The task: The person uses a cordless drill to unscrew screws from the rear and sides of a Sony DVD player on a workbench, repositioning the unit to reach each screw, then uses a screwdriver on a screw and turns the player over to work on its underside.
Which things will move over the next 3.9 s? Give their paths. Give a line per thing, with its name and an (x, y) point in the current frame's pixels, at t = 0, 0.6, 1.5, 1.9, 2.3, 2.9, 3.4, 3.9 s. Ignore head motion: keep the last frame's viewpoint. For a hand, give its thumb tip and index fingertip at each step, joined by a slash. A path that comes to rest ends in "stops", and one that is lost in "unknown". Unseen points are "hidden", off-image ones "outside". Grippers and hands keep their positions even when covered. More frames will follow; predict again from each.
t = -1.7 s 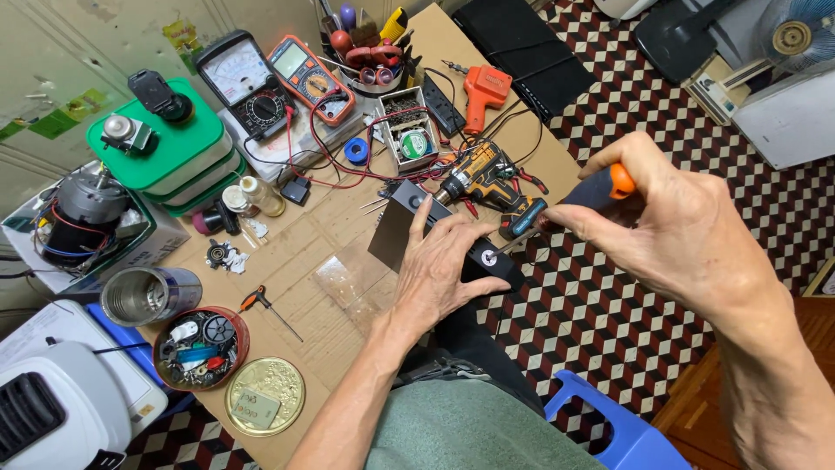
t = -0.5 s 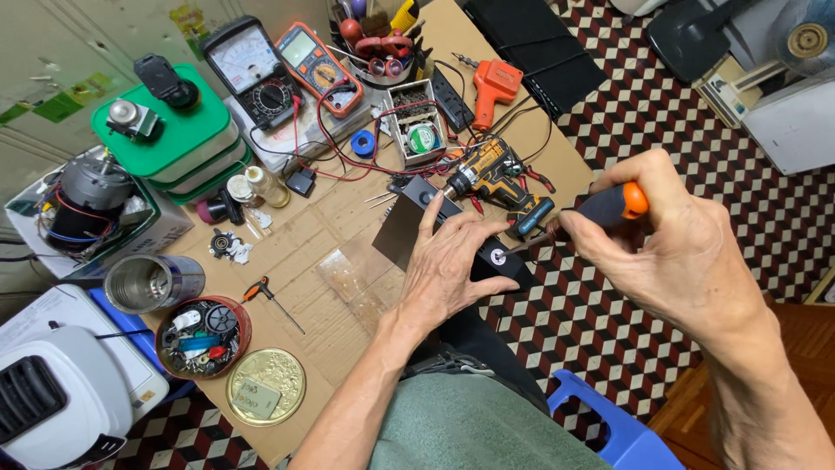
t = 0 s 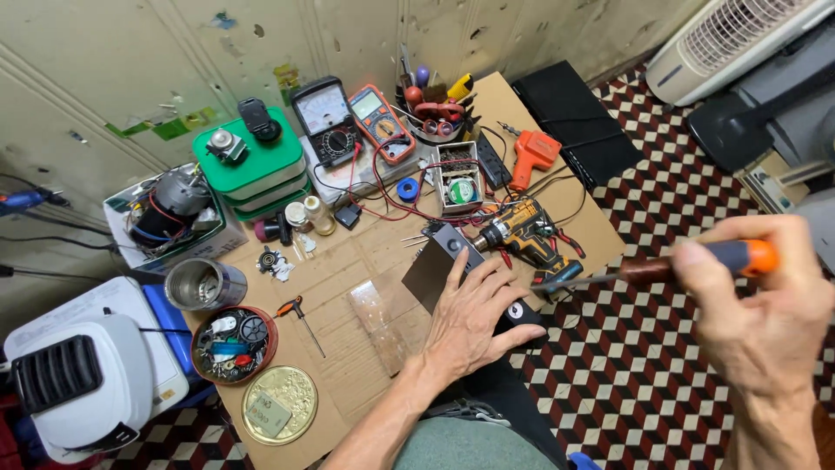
black Sony DVD player: (459, 277) (491, 268) (414, 310) (415, 316) (414, 323) (416, 322) (402, 337) (395, 336)
screwdriver with black and orange handle: (698, 264) (538, 225) (509, 120) (485, 49) (445, 86) (442, 93) stops
black power cord with plug: hidden hidden hidden hidden hidden hidden (504, 242) (539, 227)
left hand: (540, 338)/(522, 294) (465, 330)/(462, 343) (436, 337)/(427, 337) (436, 345)/(438, 352) (436, 348)/(444, 365) (433, 347)/(432, 351) (422, 360)/(416, 358) (420, 356)/(413, 354)
right hand: (688, 248)/(708, 246) (507, 236)/(523, 224) (499, 114)/(489, 112) (476, 15)/(471, 29) (434, 83)/(443, 60) (445, 114)/(439, 102) (507, 246)/(499, 230) (543, 235)/(539, 232)

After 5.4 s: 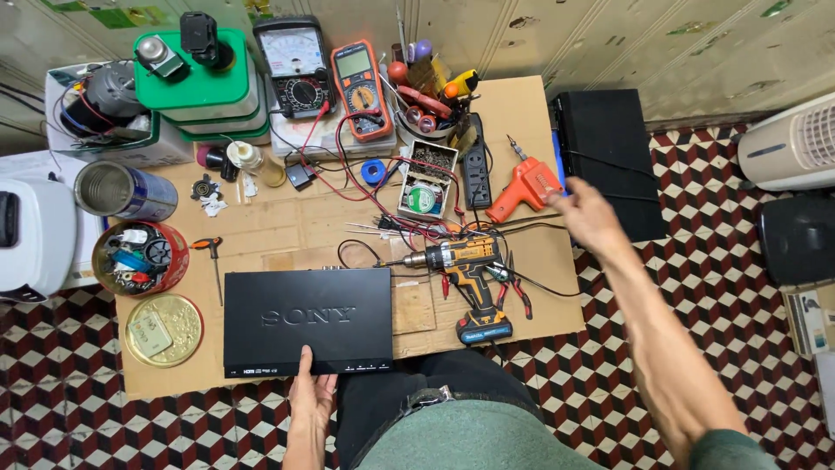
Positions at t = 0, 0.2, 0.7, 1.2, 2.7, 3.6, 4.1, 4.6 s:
black Sony DVD player: (308, 321) (306, 321) (296, 323) (301, 303) (258, 327) (299, 330) stops
black power cord with plug: (555, 198) (500, 193) (475, 192) (477, 184) (452, 196) stops
left hand: (306, 348)/(313, 353) (305, 351)/(309, 353) (297, 355)/(300, 358) (296, 334)/(302, 333) (210, 352)/(195, 324) (221, 359)/(191, 316) (217, 369)/(197, 331) (225, 373)/(202, 334)
right hand: (557, 195)/(576, 176) (501, 197)/(500, 190) (488, 195)/(487, 194) (473, 189)/(482, 175) (326, 342)/(319, 312) (398, 329)/(401, 305) (403, 331)/(400, 316) (399, 334)/(398, 317)

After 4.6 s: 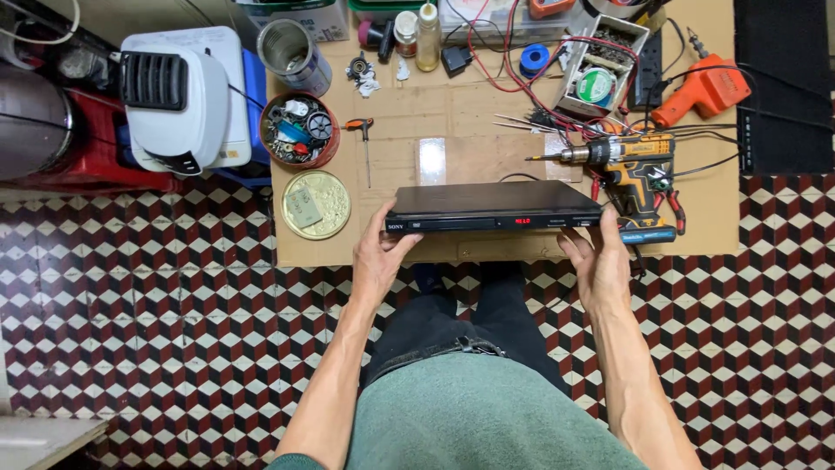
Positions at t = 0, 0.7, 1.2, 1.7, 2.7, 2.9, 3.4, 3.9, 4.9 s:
black Sony DVD player: (493, 208) (490, 217) (493, 222) (492, 216) (490, 196) (495, 188) (500, 179) stops
left hand: (417, 240)/(394, 201) (412, 265)/(389, 228) (408, 265)/(406, 243) (419, 273)/(408, 240) (405, 241)/(392, 221) (397, 215)/(394, 207) (395, 194)/(397, 198) stops
right hand: (609, 213)/(586, 206) (590, 238)/(577, 225) (589, 250)/(575, 233) (586, 237)/(574, 227) (592, 233)/(587, 221) (606, 208)/(596, 207) (612, 184)/(603, 189) stops

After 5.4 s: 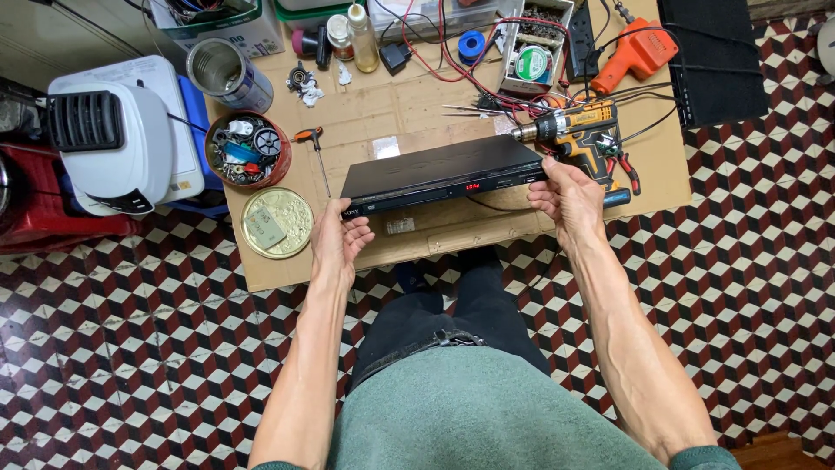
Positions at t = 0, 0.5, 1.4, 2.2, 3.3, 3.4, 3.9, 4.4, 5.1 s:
black Sony DVD player: (442, 175) (443, 174) (442, 175) (442, 174) (445, 174) (445, 174) (445, 175) (446, 176) (443, 199)
left hand: (343, 201)/(347, 205) (344, 201)/(348, 205) (344, 198)/(347, 205) (342, 197)/(349, 202) (345, 197)/(351, 202) (346, 197)/(350, 201) (345, 197)/(350, 202) (343, 198)/(351, 201) (375, 259)/(369, 244)
right hand: (549, 159)/(543, 168) (548, 160)/(543, 169) (549, 160)/(544, 169) (552, 158)/(545, 167) (553, 157)/(547, 167) (553, 157)/(547, 167) (553, 159)/(547, 168) (559, 158)/(549, 170) (544, 215)/(537, 219)

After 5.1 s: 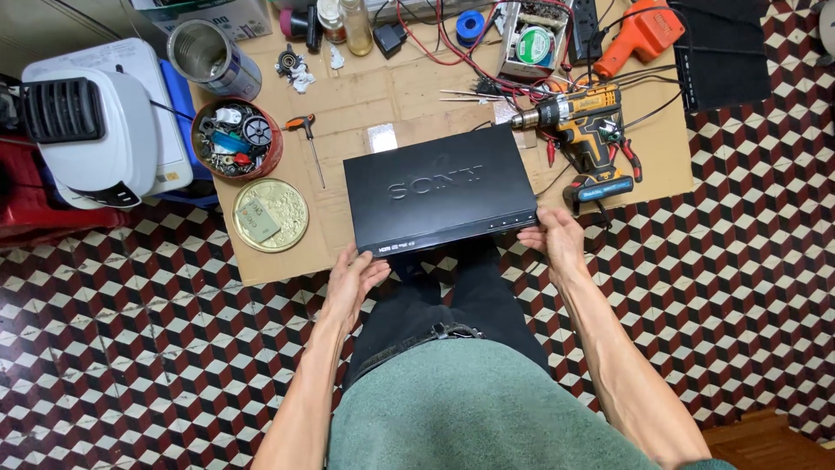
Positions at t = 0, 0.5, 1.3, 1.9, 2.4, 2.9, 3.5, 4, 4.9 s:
black Sony DVD player: (440, 191) (436, 187) (437, 187) (439, 186) (438, 187) (438, 185) (439, 187) (439, 185) (445, 168)
left hand: (369, 253)/(363, 237) (380, 253)/(362, 232) (375, 256)/(364, 236) (376, 258)/(363, 239) (379, 262)/(366, 239) (382, 264)/(366, 237) (377, 257)/(365, 239) (372, 250)/(359, 237) (350, 211)/(348, 204)
right hand: (543, 208)/(535, 212) (530, 219)/(522, 213) (513, 228)/(510, 230) (495, 232)/(494, 235) (487, 229)/(487, 233) (487, 228)/(486, 231) (488, 229)/(483, 233) (522, 212)/(519, 211) (561, 175)/(535, 187)

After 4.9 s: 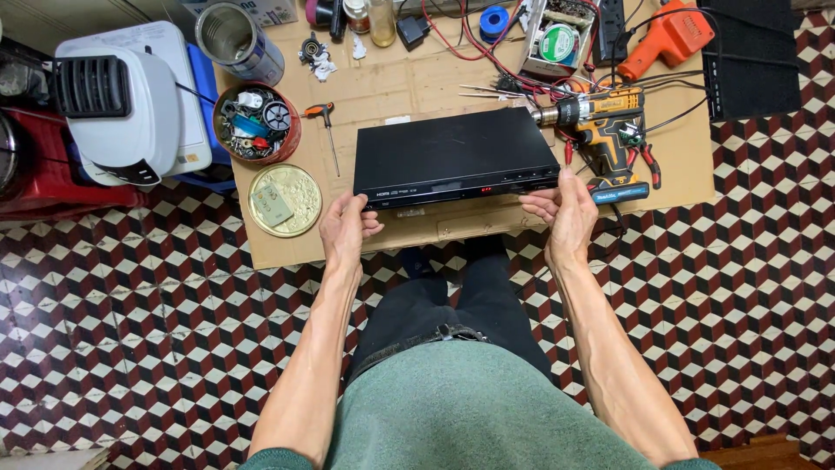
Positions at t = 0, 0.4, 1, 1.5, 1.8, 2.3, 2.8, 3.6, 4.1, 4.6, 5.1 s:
right hand: (572, 168)/(546, 180) (572, 167)/(546, 178) (570, 169)/(544, 175) (569, 170)/(543, 176) (556, 177)/(543, 181) (540, 178)/(538, 187) (530, 186)/(538, 195) (524, 188)/(531, 191) stops

